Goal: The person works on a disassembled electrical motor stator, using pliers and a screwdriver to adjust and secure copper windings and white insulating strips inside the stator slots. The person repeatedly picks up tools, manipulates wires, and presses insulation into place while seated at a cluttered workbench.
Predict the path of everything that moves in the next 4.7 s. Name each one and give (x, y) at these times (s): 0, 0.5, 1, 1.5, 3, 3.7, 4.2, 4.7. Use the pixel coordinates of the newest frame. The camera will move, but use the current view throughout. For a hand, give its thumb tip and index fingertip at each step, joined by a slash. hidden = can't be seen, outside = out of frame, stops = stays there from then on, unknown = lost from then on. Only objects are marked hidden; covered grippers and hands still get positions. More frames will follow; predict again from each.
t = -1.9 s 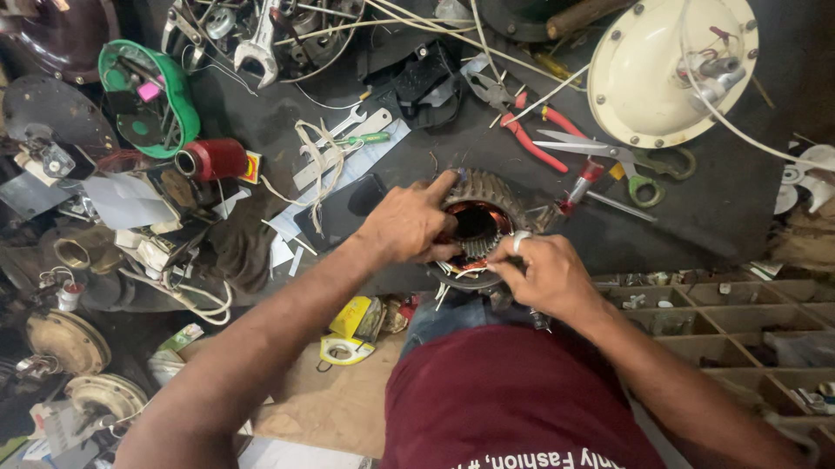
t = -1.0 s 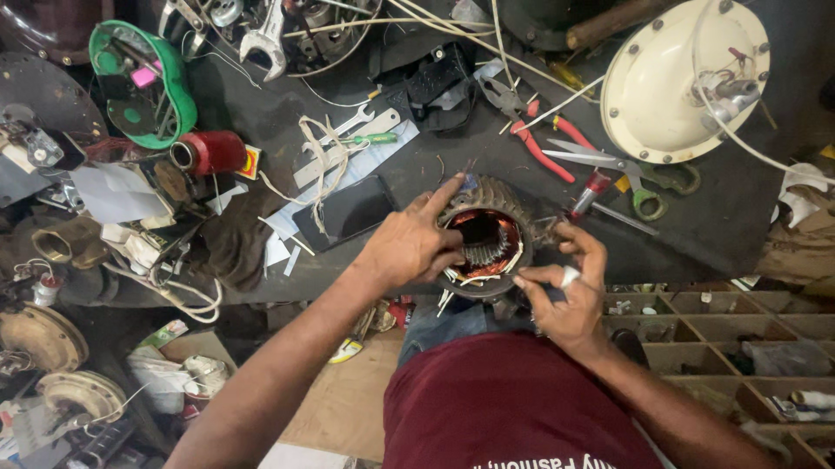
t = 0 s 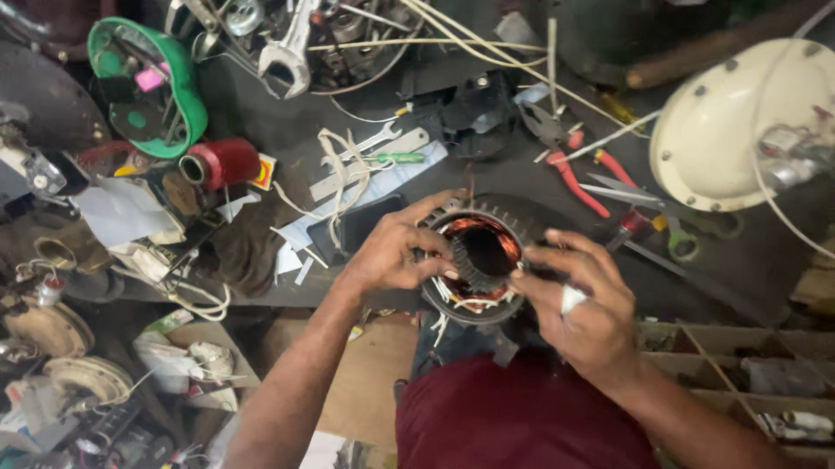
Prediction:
motor stator with copper windings: (480, 257) (483, 257) (487, 257) (482, 258) (512, 274) (500, 268) stops
left hand: (449, 277)/(453, 258) (449, 277)/(453, 263) (453, 280)/(460, 266) (457, 282)/(465, 266) (459, 312)/(483, 298) (449, 336)/(474, 305) (534, 367)/(524, 350) (573, 321)/(570, 310)
right hand: (521, 284)/(517, 275) (508, 338)/(514, 335) (474, 369)/(481, 366) (504, 241)/(501, 243) (619, 390)/(623, 382) (573, 329)/(587, 299) (594, 313)/(580, 305) (596, 329)/(590, 320)

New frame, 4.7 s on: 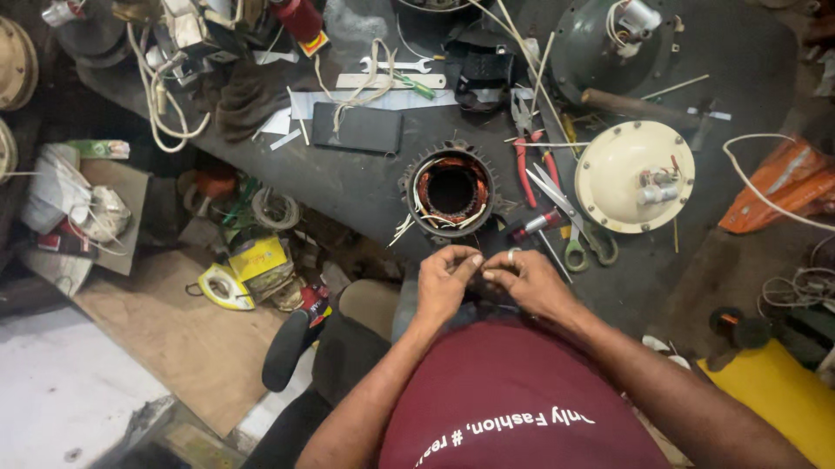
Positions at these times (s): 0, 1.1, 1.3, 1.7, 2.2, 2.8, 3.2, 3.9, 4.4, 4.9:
left hand: (477, 258)/(477, 254) (486, 251)/(487, 249) (489, 255)/(488, 252) (481, 255)/(482, 245) (476, 240)/(489, 231) (472, 240)/(474, 234) (463, 242)/(469, 239) (457, 242)/(474, 227) (451, 243)/(472, 228) (445, 261)/(449, 209)
right hand: (489, 274)/(486, 271) (520, 281)/(511, 277) (524, 228)/(522, 226) (493, 307)/(492, 299) (496, 300)/(494, 290) (484, 244)/(488, 241) (569, 325)/(566, 319) (485, 252)/(473, 259) (526, 349)/(511, 358) (469, 241)/(481, 236)

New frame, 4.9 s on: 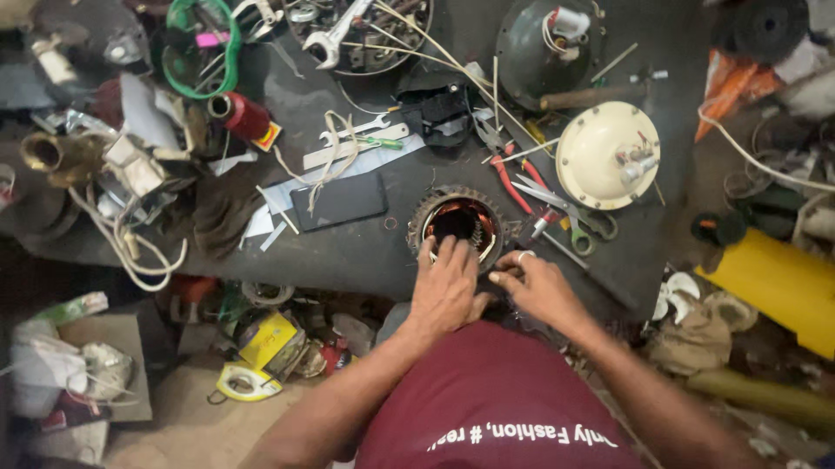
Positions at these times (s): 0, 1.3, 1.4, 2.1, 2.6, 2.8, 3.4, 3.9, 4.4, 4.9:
left hand: (490, 301)/(475, 253) (479, 314)/(429, 306) (487, 308)/(432, 301) (425, 278)/(401, 236) (459, 268)/(454, 256) (457, 269)/(452, 261) (448, 262)/(446, 261) (445, 261)/(447, 259) (458, 289)/(453, 263) (450, 291)/(436, 268)
right hand: (501, 274)/(506, 264) (543, 247)/(537, 225) (529, 252)/(519, 216) (493, 297)/(498, 262) (497, 282)/(496, 267) (505, 276)/(501, 254) (488, 266)/(483, 257) (481, 259)/(478, 255) (477, 258)/(481, 255) (499, 253)/(495, 231)

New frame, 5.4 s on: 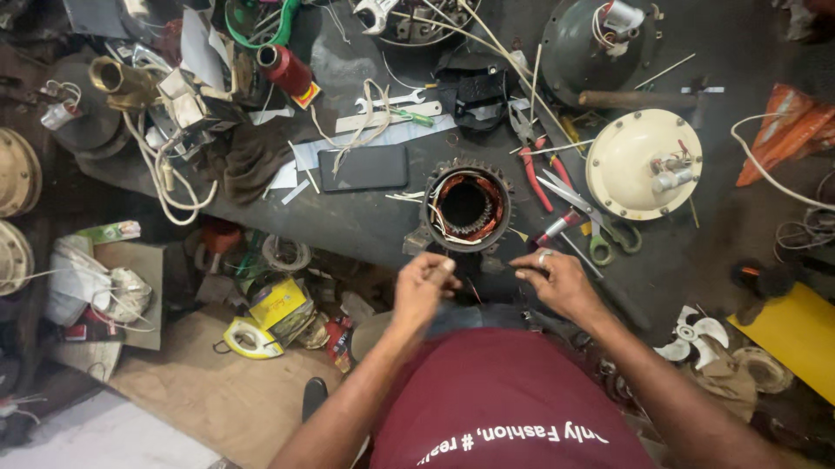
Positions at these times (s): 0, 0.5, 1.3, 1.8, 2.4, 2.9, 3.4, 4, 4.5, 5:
motor stator with copper windings: (466, 206) (466, 206) (466, 206) (466, 206) (475, 211) stops
left hand: (449, 263)/(450, 265) (422, 271)/(413, 273) (458, 277)/(447, 267) (456, 257)/(451, 249) (442, 278)/(465, 255) (497, 254)/(490, 250) (495, 249)/(509, 226) (496, 247)/(500, 208) (494, 248)/(515, 240) (491, 250)/(507, 241)
right hand: (523, 272)/(517, 261) (531, 276)/(526, 270) (535, 242)/(526, 228) (547, 231)/(534, 227) (555, 247)/(541, 241) (510, 266)/(524, 225) (536, 252)/(532, 246) (525, 261)/(525, 251) (529, 256)/(527, 256) (528, 262)/(522, 235)

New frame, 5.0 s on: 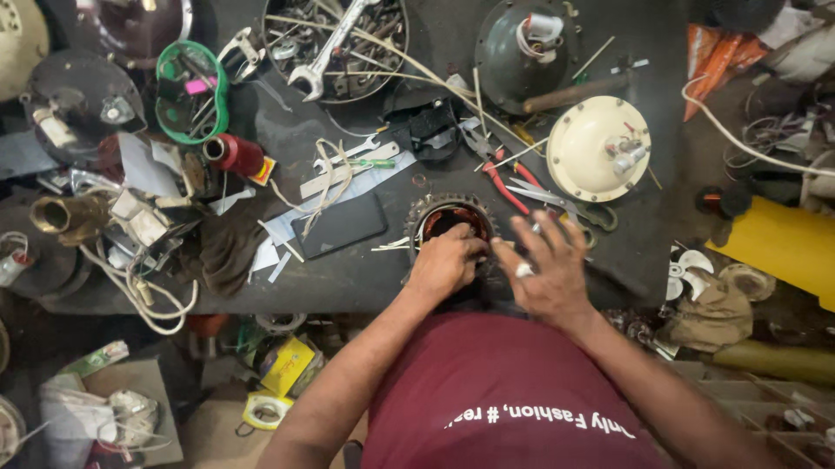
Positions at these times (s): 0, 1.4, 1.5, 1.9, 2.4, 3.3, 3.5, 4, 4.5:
green-handled scissors: (569, 206) (560, 342) (538, 332) (503, 302) (496, 301) (557, 224) (549, 209) (519, 209) (519, 209)
red-headed mallet with black grip: (598, 270) (598, 270) (598, 270) (598, 270) (598, 270) (598, 270) (598, 270) (588, 269) (534, 225)
left hand: (472, 263)/(485, 249) (488, 255)/(490, 246) (489, 256)/(489, 246) (488, 250)/(493, 244) (487, 252)/(497, 245) (495, 255)/(498, 247) (513, 264)/(517, 251) (583, 316)/(590, 308) (561, 317)/(555, 299)
right hand: (509, 267)/(495, 245) (560, 372)/(579, 351) (538, 364)/(557, 342) (503, 341)/(525, 325) (496, 341)/(519, 322) (591, 257)/(596, 245) (593, 238)/(598, 212) (610, 287)/(612, 265) (591, 243)/(592, 217)

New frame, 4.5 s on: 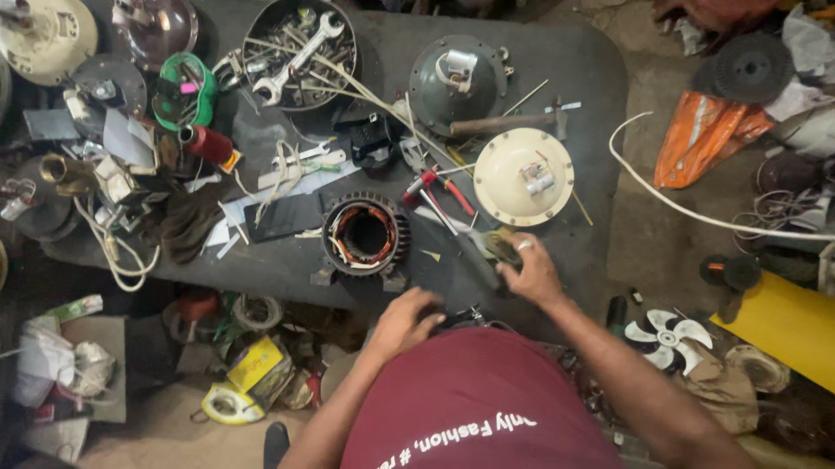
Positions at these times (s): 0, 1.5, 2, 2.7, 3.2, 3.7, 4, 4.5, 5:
red-headed mallet with black grip: (454, 232) (421, 200) stops
yellow hacksaw blade: hidden hidden (438, 267) (405, 212) (402, 196) (412, 203) (456, 244) hidden hidden
left hand: (441, 318)/(440, 300) (356, 285)/(354, 269) (319, 247)/(321, 241) (334, 248)/(337, 238) (335, 249)/(337, 239) (334, 247)/(334, 238) (339, 246)/(335, 238) (346, 250)/(343, 243) (345, 258)/(345, 252)
right hand: (503, 258)/(509, 233) (481, 241)/(473, 211) (375, 247)/(377, 229) (348, 251)/(333, 235) (350, 251)/(336, 237) (358, 250)/(345, 231) (399, 240)/(385, 221) (351, 277)/(366, 256) (360, 286)/(380, 270)

